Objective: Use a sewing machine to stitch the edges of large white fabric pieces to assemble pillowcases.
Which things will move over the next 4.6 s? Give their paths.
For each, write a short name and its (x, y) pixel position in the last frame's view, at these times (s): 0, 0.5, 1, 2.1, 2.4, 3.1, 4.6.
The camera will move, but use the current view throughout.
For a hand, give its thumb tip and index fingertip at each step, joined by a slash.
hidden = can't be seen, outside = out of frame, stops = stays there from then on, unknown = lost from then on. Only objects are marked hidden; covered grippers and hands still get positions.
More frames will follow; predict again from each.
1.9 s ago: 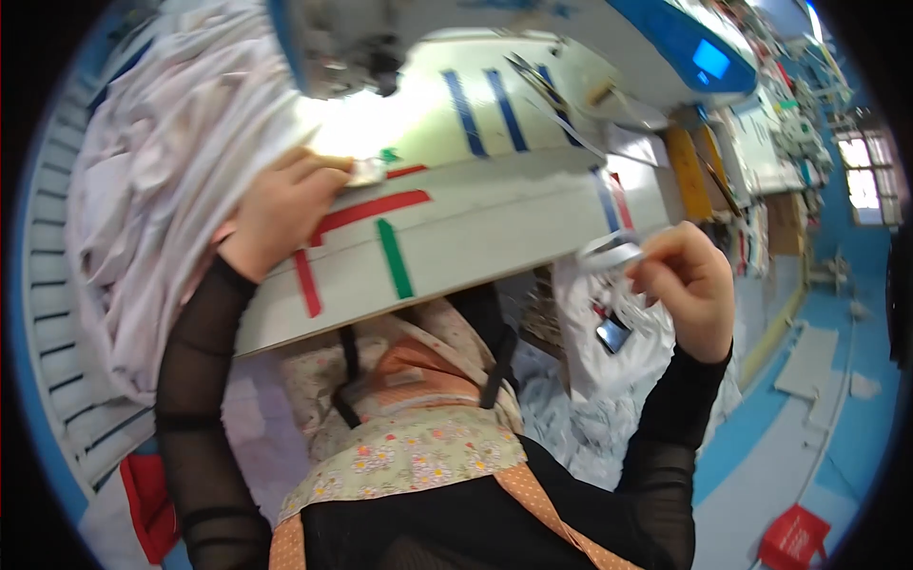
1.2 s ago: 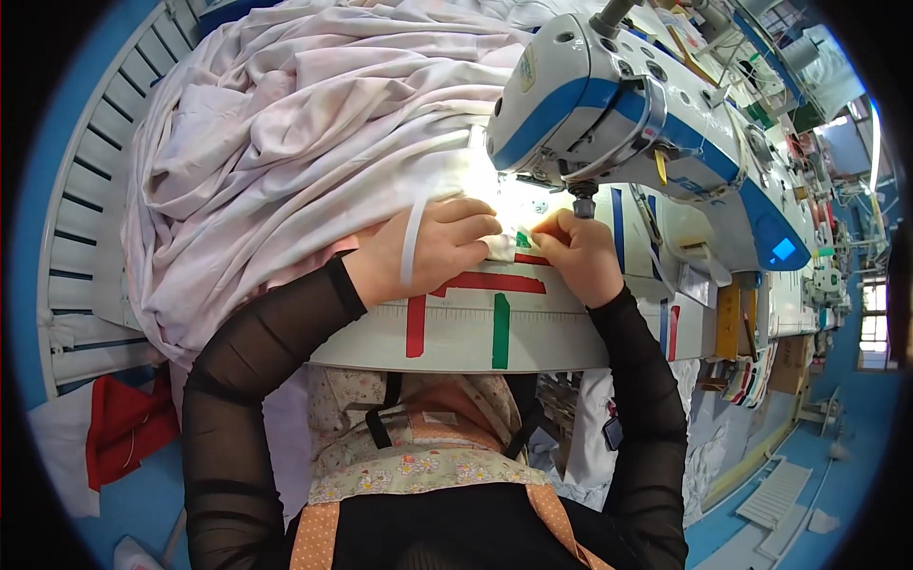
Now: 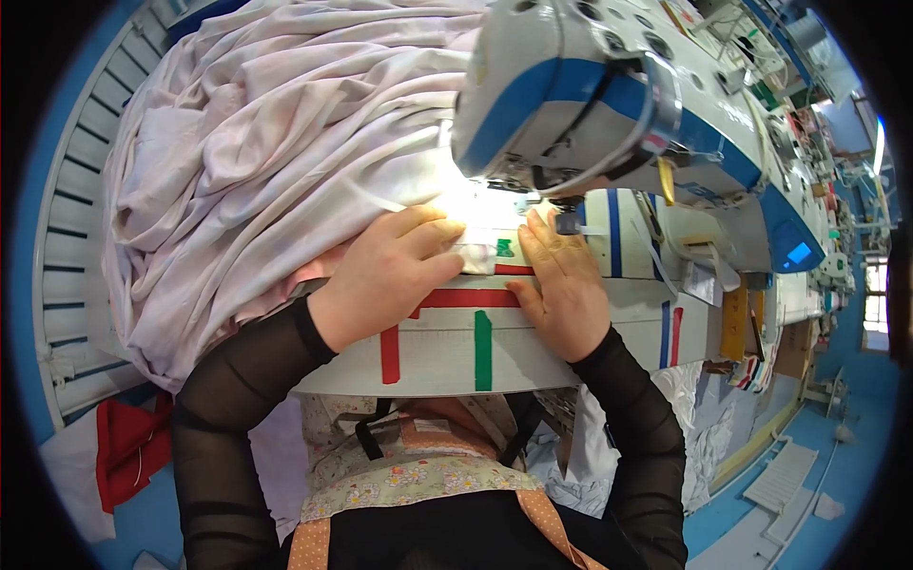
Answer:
large pale pink-white fabric: (285, 164) (287, 162) (273, 171) (281, 168) (282, 170) (284, 172) (227, 207)
short white ribbon strip: (478, 217) (497, 222) (481, 228) (453, 199) (432, 185) (430, 179) (409, 255)
left hand: (442, 271)/(453, 260) (444, 271)/(456, 260) (452, 268)/(458, 258) (452, 254)/(465, 236) (449, 243)/(462, 226) (450, 236)/(459, 225) (204, 335)/(206, 321)
right hand: (517, 284)/(525, 229) (526, 277)/(539, 226) (515, 280)/(516, 226) (500, 272)/(495, 219) (505, 256)/(506, 214) (519, 223)/(536, 188) (592, 245)/(591, 219)

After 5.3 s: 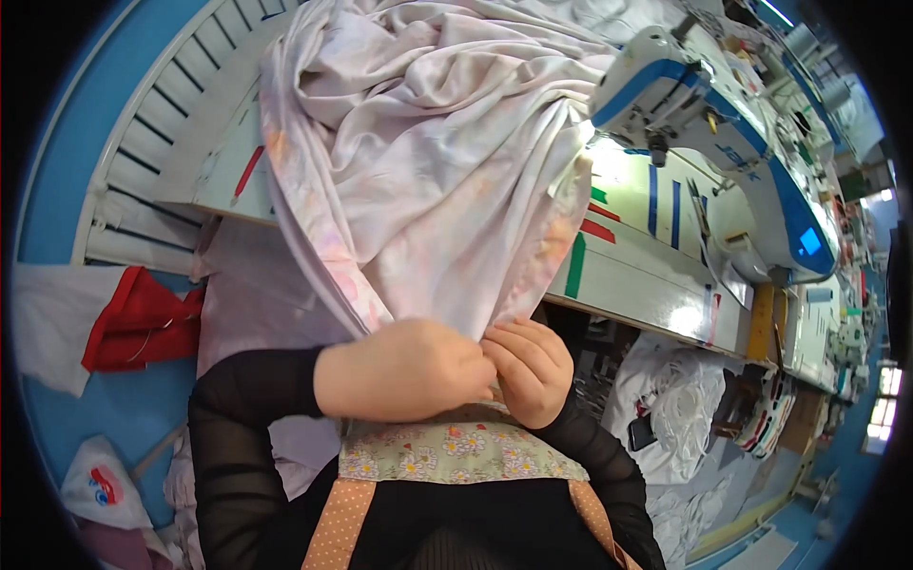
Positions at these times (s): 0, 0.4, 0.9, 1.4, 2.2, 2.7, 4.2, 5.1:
large pale pink-white fabric: (428, 164) (461, 158) (459, 162) (456, 164) (465, 160) (462, 150) (481, 148) (473, 159)
short white ribbon strip: (564, 152) (564, 152) (564, 152) (564, 152) (564, 152) (588, 183) hidden hidden
left hand: (470, 390)/(468, 375) (443, 222)/(446, 184) (452, 259)/(470, 219) (479, 268)/(504, 242) (519, 249)/(548, 224) (536, 245)/(568, 227) (557, 175)/(562, 143) (543, 349)/(548, 335)
right hand: (491, 362)/(487, 343) (555, 368)/(558, 360) (544, 367)/(539, 360) (535, 370)/(534, 362) (566, 394)/(563, 391) (548, 367)/(546, 360) (593, 297)/(588, 288) (563, 322)/(563, 304)

